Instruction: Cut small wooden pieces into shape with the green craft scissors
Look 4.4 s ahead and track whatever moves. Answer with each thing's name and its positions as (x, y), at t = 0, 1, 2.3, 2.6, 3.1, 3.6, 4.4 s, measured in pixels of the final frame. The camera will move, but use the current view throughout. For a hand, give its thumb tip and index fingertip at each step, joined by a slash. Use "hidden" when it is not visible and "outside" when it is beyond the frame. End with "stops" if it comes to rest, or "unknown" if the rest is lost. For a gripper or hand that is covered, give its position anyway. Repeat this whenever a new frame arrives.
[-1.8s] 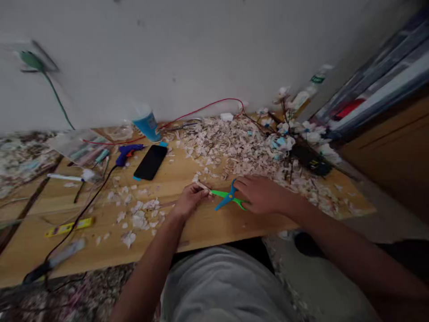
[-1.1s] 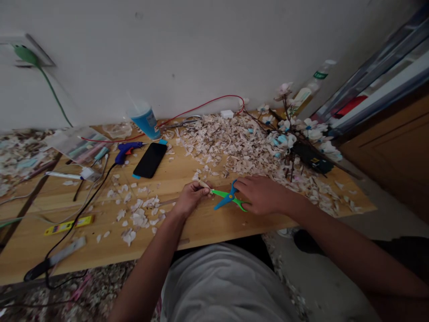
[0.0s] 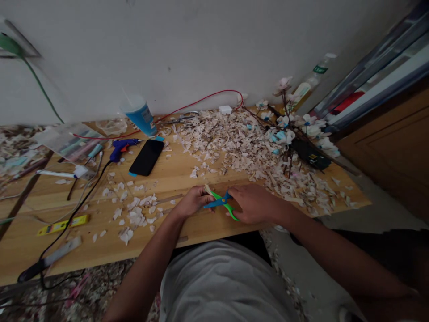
green and blue craft scissors: (223, 201) (230, 194) (215, 175) (225, 170) (224, 170) (220, 172) (206, 187)
small pale wooden piece: (208, 190) (211, 187) (208, 185) (212, 183) (212, 178) (206, 178) (191, 173)
short brown wooden sliver: hidden hidden hidden (198, 181) (175, 174) stops
left hand: (218, 200)/(215, 203) (215, 193)/(215, 190) (215, 192)/(211, 190) (210, 185)/(206, 177) (214, 188)/(209, 171) (204, 178)/(202, 174) (200, 177)/(196, 173)
right hand: (231, 211)/(232, 202) (230, 208)/(232, 200) (209, 186)/(216, 174) (213, 178)/(222, 172) (212, 177)/(219, 171) (208, 181)/(216, 173) (207, 199)/(211, 194)

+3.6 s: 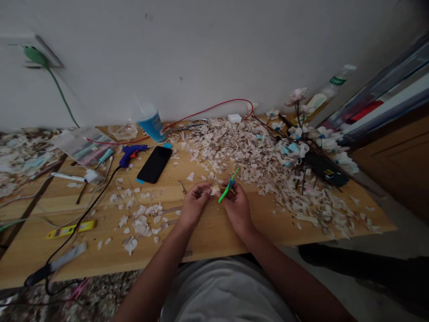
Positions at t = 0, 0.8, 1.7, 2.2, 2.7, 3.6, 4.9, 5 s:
green and blue craft scissors: (229, 185) (214, 199) (214, 197) (216, 198) (218, 199) (224, 203) (229, 207) (231, 207)
small pale wooden piece: (214, 191) (200, 185) (199, 186) (202, 189) (203, 189) (209, 193) (217, 197) (219, 196)
left hand: (212, 190)/(210, 185) (209, 190)/(204, 184) (210, 192)/(205, 188) (214, 195)/(208, 190) (215, 195)/(211, 191) (219, 202)/(218, 201) (225, 208)/(224, 208) (225, 207)/(224, 207)
right hand: (216, 194)/(225, 186) (214, 212)/(218, 207) (216, 210)/(219, 208) (218, 211)/(222, 208) (223, 213)/(224, 211) (232, 217)/(232, 214) (239, 221)/(238, 217) (240, 221)/(238, 217)

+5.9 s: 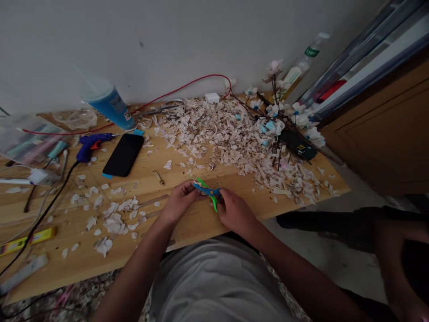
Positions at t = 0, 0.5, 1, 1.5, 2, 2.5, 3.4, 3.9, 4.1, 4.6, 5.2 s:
small pale wooden piece: (196, 183) (199, 182) (201, 181) (205, 184) (206, 189) (202, 187) (197, 185) (195, 187) (196, 185) (197, 191) (200, 189)
left hand: (204, 191)/(204, 190) (206, 191)/(203, 190) (206, 191)/(205, 191) (204, 190)/(204, 190) (206, 192)/(204, 194) (204, 189)/(204, 189) (205, 188)/(203, 191) (206, 189)/(203, 192) (205, 189)/(204, 191) (208, 194)/(208, 196) (208, 192)/(209, 198)

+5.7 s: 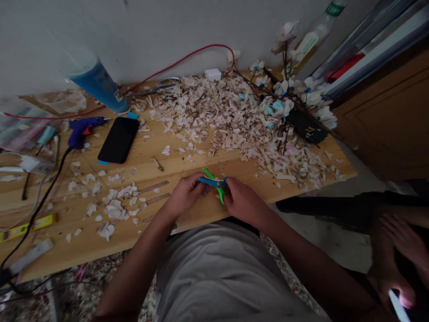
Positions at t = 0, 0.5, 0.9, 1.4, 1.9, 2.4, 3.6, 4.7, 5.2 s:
green and blue craft scissors: (217, 183) (220, 186) (219, 182) (207, 185) (206, 180) (203, 179) (205, 179) (208, 179) (210, 181)
small pale wooden piece: (201, 180) (209, 185) (204, 178) (194, 176) (192, 170) (192, 169) (192, 172) (196, 172) (197, 172)
left hand: (207, 182)/(209, 189) (210, 185)/(210, 188) (208, 177)/(207, 177) (202, 172)/(199, 172) (197, 172)/(193, 169) (199, 172)/(194, 170) (203, 174)/(198, 173) (204, 176)/(202, 174) (203, 174)/(202, 174)
right hand: (225, 195)/(225, 191) (230, 192)/(226, 193) (223, 194)/(224, 194) (207, 198)/(214, 195) (208, 193)/(213, 190) (204, 191)/(209, 189) (210, 192)/(213, 189) (214, 192)/(217, 189) (218, 192)/(218, 190)

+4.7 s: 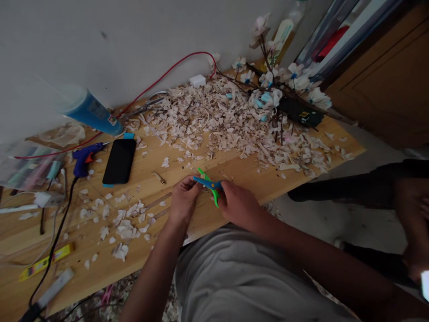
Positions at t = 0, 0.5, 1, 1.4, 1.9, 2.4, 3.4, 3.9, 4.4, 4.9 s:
green and blue craft scissors: (211, 184) (213, 185) (211, 185) (210, 185) (211, 185) (210, 187) (210, 186) (210, 186) (212, 187) (223, 189)
small pale wooden piece: (196, 180) (198, 180) (198, 181) (197, 182) (198, 183) (199, 185) (201, 185) (200, 187) (202, 188) (203, 193)
right hand: (219, 196)/(221, 193) (223, 196)/(222, 193) (221, 197)/(221, 193) (219, 196)/(220, 193) (220, 197)/(221, 194) (213, 201)/(218, 196) (213, 200)/(218, 197) (217, 199)/(219, 197) (220, 199)/(222, 198) (226, 204)/(229, 201)

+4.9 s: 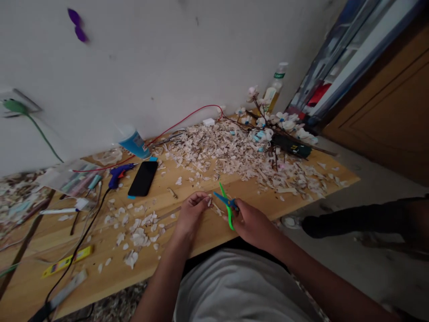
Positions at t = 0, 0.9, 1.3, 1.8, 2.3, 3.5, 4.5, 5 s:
green and blue craft scissors: (227, 202) (247, 218) (240, 228) (242, 231) (243, 221) (269, 225) (252, 196) (256, 201)
small pale wooden piece: (209, 202) (230, 218) (229, 218) (231, 219) (230, 218) hidden hidden hidden
left hand: (212, 198)/(210, 198) (234, 218)/(228, 215) (238, 223)/(235, 223) (239, 223)/(234, 220) (234, 216)/(230, 214) (138, 245)/(122, 231) (167, 238)/(171, 220) unknown
right hand: (228, 215)/(232, 214) (243, 231)/(242, 236) (241, 244)/(246, 242) (240, 250)/(247, 245) (240, 236)/(242, 234) (263, 238)/(258, 234) (256, 201)/(250, 191) (256, 201)/(247, 192)

